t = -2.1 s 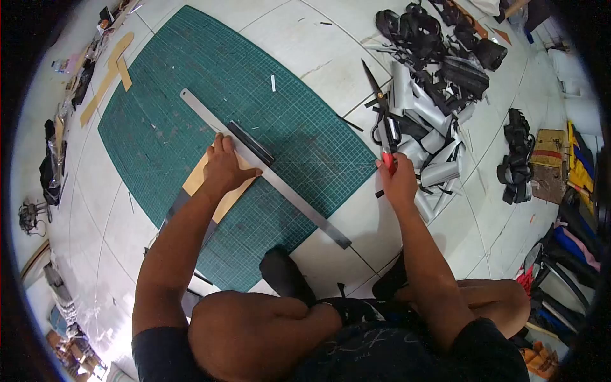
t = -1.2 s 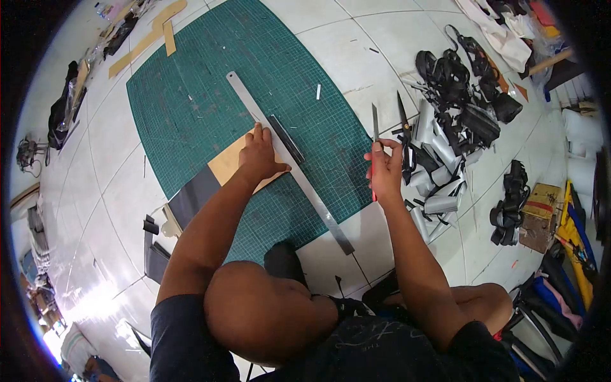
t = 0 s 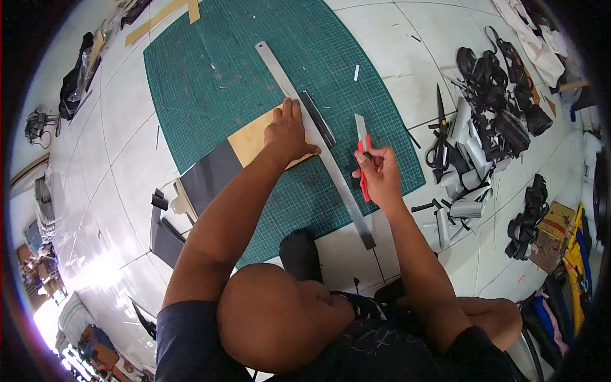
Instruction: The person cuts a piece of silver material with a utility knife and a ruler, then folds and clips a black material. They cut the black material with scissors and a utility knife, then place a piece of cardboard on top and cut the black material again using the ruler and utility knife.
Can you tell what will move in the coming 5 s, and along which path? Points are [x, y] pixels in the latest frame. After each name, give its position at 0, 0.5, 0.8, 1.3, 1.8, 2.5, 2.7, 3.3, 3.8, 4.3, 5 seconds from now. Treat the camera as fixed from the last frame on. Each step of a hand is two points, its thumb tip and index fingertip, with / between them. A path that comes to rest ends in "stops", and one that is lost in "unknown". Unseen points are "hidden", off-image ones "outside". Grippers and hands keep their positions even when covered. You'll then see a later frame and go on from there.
red utility knife: [363, 156] [330, 121] [311, 108] [322, 131] [341, 154] [327, 138] [351, 180] [310, 103] [346, 173] [321, 111] [353, 183]
right hand: [358, 156]/[367, 153] [326, 138]/[334, 119] [316, 130]/[325, 119] [330, 150]/[333, 139] [343, 177]/[352, 166] [331, 160]/[337, 146] [353, 198]/[360, 189] [313, 127]/[322, 115] [350, 194]/[356, 181] [325, 134]/[333, 124] [356, 200]/[361, 188]

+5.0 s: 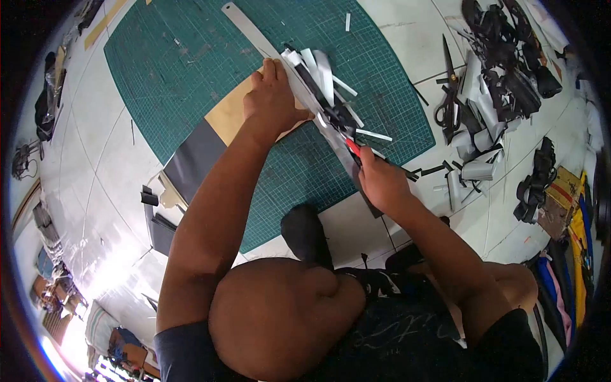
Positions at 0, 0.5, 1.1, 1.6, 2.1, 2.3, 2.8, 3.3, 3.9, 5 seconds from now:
red utility knife: [355, 149] [300, 64] [349, 142] [310, 71] [316, 97] [355, 148] [299, 68] [325, 110] [307, 74] [311, 78]
right hand: [360, 169]/[365, 154] [310, 90]/[316, 77] [358, 164]/[361, 150] [320, 99]/[327, 87] [328, 119]/[331, 106] [362, 169]/[366, 158] [311, 94]/[315, 82] [334, 136]/[339, 119] [316, 99]/[323, 90] [322, 105]/[330, 95]

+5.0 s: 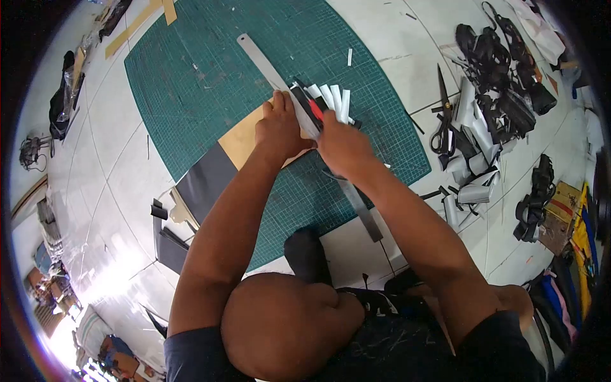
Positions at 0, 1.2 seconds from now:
right hand: [325, 135]/[332, 126] [319, 124]/[327, 112]

